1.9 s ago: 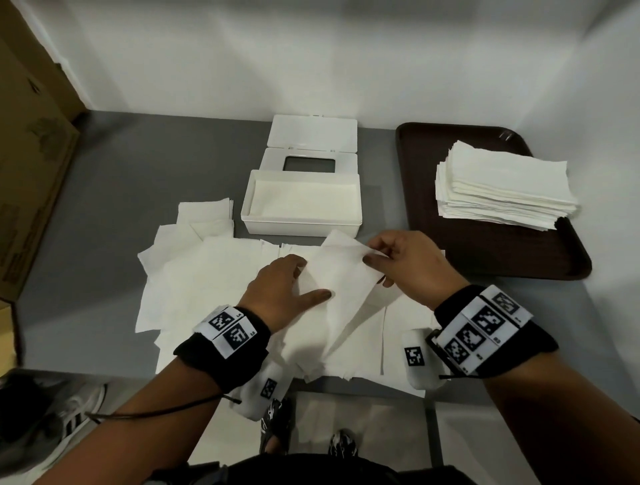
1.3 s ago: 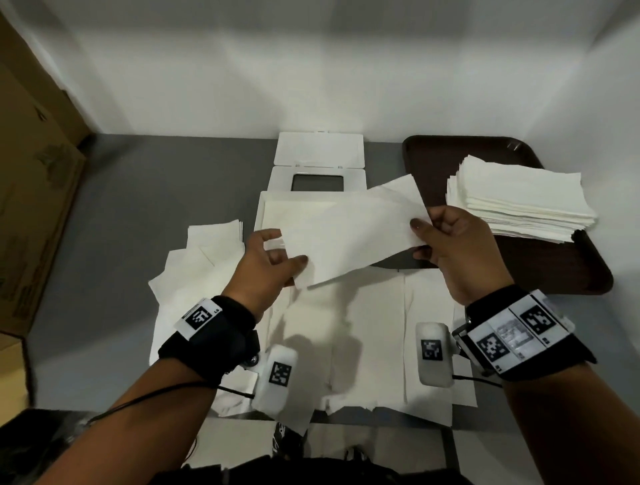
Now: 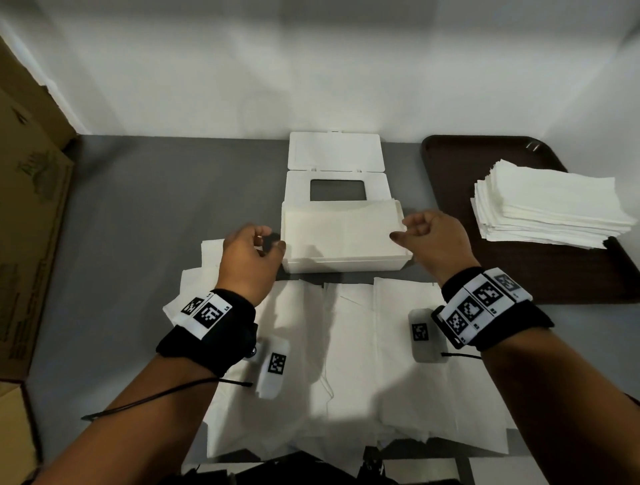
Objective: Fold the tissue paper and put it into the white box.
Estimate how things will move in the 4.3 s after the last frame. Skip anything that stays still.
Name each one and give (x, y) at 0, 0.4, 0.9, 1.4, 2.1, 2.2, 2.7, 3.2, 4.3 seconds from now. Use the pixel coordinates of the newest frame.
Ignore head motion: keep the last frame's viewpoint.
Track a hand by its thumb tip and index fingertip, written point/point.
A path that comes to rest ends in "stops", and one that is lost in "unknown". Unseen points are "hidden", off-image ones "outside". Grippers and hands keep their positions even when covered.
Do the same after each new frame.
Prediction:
white folded tissue: (412, 358) (412, 358) (403, 350) (407, 345) (418, 323) (410, 324) (376, 229) (344, 227) (342, 232)
left hand: (280, 239)/(273, 232) (352, 285)/(345, 285) (386, 335)/(375, 335) (400, 324)/(386, 337) (405, 307)/(391, 316) (394, 299)/(380, 311) (325, 279)/(315, 268) (288, 238)/(282, 217) (321, 240)/(320, 230)
right hand: (391, 232)/(402, 224) (438, 294)/(445, 294) (440, 332)/(450, 352) (440, 326)/(450, 325) (416, 273)/(398, 273) (411, 272)/(395, 275) (427, 209)/(417, 202) (400, 220)/(406, 218) (361, 240)/(363, 222)

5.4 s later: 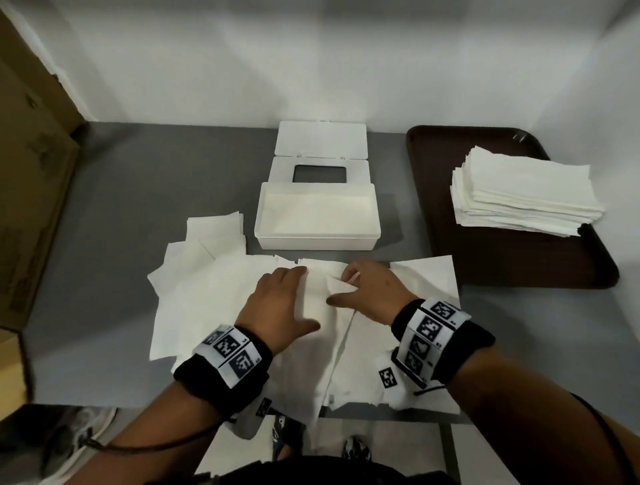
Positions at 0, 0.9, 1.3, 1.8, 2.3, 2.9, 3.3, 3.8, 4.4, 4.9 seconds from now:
white folded tissue: (318, 335) (344, 225) (320, 204) (317, 213) (317, 212) (317, 212) (317, 212) (317, 212) (317, 212) hidden
white folded tissue: hidden (364, 332) (364, 332) (364, 332) (364, 332) (374, 327) (380, 328) (382, 315) (363, 233) (321, 201)
left hand: (321, 321)/(304, 265) (288, 245)/(279, 223) (271, 200)/(263, 197) (271, 213)/(273, 200) (308, 221)/(302, 217) (364, 301)/(349, 286) (368, 299)/(358, 295) (375, 288)/(370, 286) (314, 262)/(306, 244) (268, 190)/(257, 190)
right hand: (328, 300)/(344, 283) (406, 217)/(403, 223) (372, 208)/(377, 209) (361, 214)/(369, 217) (384, 240)/(399, 242) (399, 308)/(415, 308) (398, 311)/(416, 309) (401, 285)/(404, 269) (409, 210)/(405, 206) (373, 198)/(379, 201)

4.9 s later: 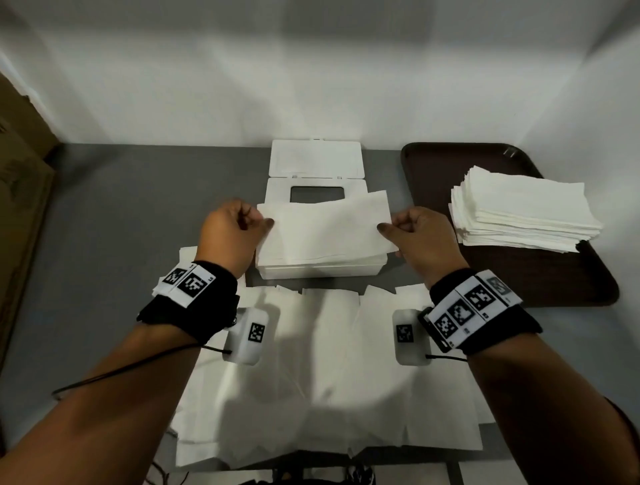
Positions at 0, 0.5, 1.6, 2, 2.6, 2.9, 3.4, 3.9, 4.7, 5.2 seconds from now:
white folded tissue: (326, 229) (321, 239) (323, 242) (323, 242) (323, 242) (323, 242) hidden hidden hidden hidden
white folded tissue: (380, 368) (380, 368) (379, 360) (377, 359) (379, 347) (375, 318) (344, 236) (323, 234) (324, 237) (322, 240)
left hand: (270, 219)/(259, 220) (274, 237)/(273, 216) (369, 334)/(347, 318) (374, 347)/(347, 318) (363, 335)/(355, 335) (359, 310)/(351, 311) (286, 263)/(269, 236) (273, 234)/(270, 221) (296, 243)/(297, 221) (299, 246)/(296, 232)
right hand: (380, 224)/(387, 227) (367, 236)/(376, 237) (388, 328)/(400, 289) (387, 328)/(399, 296) (396, 324)/(403, 279) (399, 292)/(400, 284) (395, 220)/(390, 219) (370, 230)/(379, 228) (349, 247)/(351, 221) (350, 240)/(347, 227)

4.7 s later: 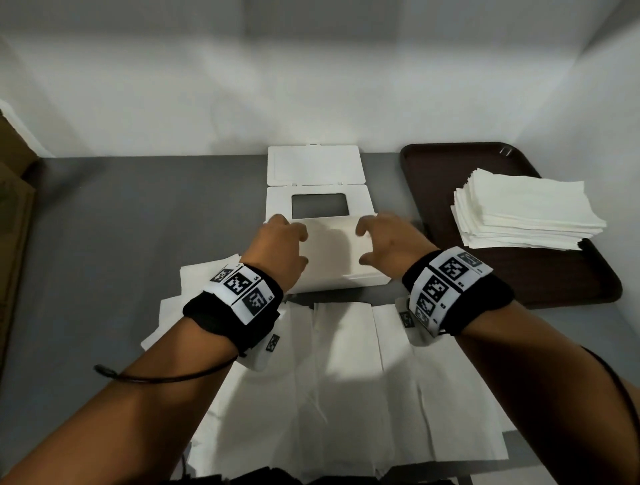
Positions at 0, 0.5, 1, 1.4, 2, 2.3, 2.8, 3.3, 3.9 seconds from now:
white folded tissue: (350, 385) (350, 385) (350, 385) (356, 376) (363, 362) (365, 313) (366, 285) (333, 242) (335, 248)
left hand: (305, 257)/(303, 234) (308, 260)/(302, 245) (335, 336)/(324, 323) (344, 366)/(324, 338) (326, 344)/(314, 336) (367, 326)/(355, 306) (344, 308)/(330, 287) (286, 237)/(266, 200) (307, 250)/(303, 232)
right hand: (359, 259)/(359, 231) (360, 251)/(355, 238) (378, 321)/(392, 321) (370, 334)/(389, 348) (371, 338)/(388, 341) (385, 306)/(381, 298) (406, 254)/(405, 250) (384, 243)/(391, 242) (362, 253)/(365, 231)

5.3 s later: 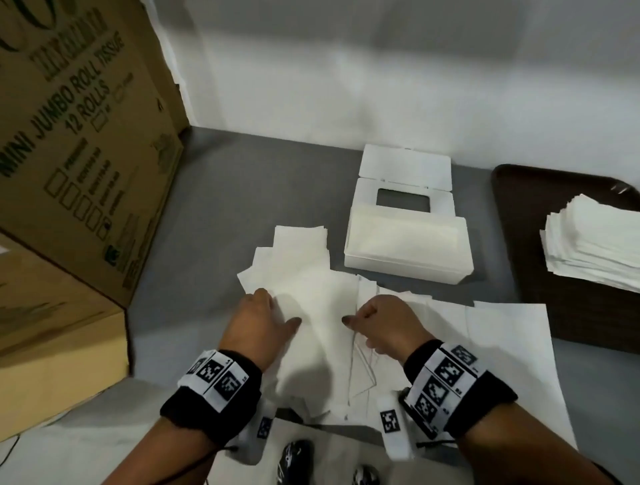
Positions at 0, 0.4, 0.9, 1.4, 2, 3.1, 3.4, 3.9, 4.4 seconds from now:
white folded tissue: (320, 335) (319, 337) (316, 337) (321, 328) (396, 283) (410, 238) (410, 240) (406, 239) (403, 238)
left hand: (296, 316)/(273, 307) (307, 324)/(291, 316) (306, 308)/(289, 292) (306, 302)/(293, 300) (372, 272)/(360, 275) (370, 232)/(363, 213) (360, 232)/(362, 218) (385, 252)/(383, 229) (391, 231)/(383, 219)
right hand: (343, 316)/(361, 332) (325, 318)/(348, 322) (327, 312)/(343, 290) (339, 312)/(358, 292) (396, 279)/(402, 255) (450, 243)/(459, 230) (448, 248)/(456, 228) (428, 252)/(425, 232) (410, 240)/(418, 229)

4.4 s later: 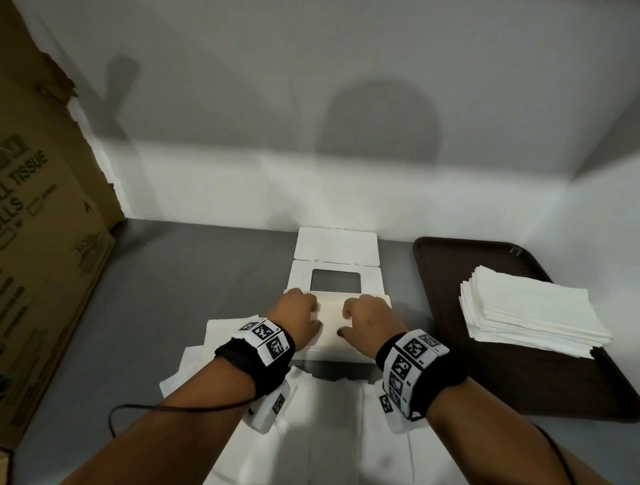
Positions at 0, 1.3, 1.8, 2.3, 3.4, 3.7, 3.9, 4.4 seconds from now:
white folded tissue: hidden (222, 470) (203, 463) (250, 388) (337, 321) (342, 322) (342, 323) (325, 322)
left hand: (320, 318)/(314, 304) (222, 433)/(217, 378) (228, 407)/(226, 359) (230, 338)/(235, 332) (295, 327)/(296, 321) (303, 319)/(298, 313) (323, 334)/(320, 316) (295, 313)/(295, 318)
right hand: (338, 325)/(346, 312) (249, 427)/(270, 408) (247, 422)/(251, 429) (307, 399)/(306, 385) (376, 314)/(379, 312) (374, 316)/(380, 289) (358, 337)/(357, 312) (349, 325)/(348, 308)

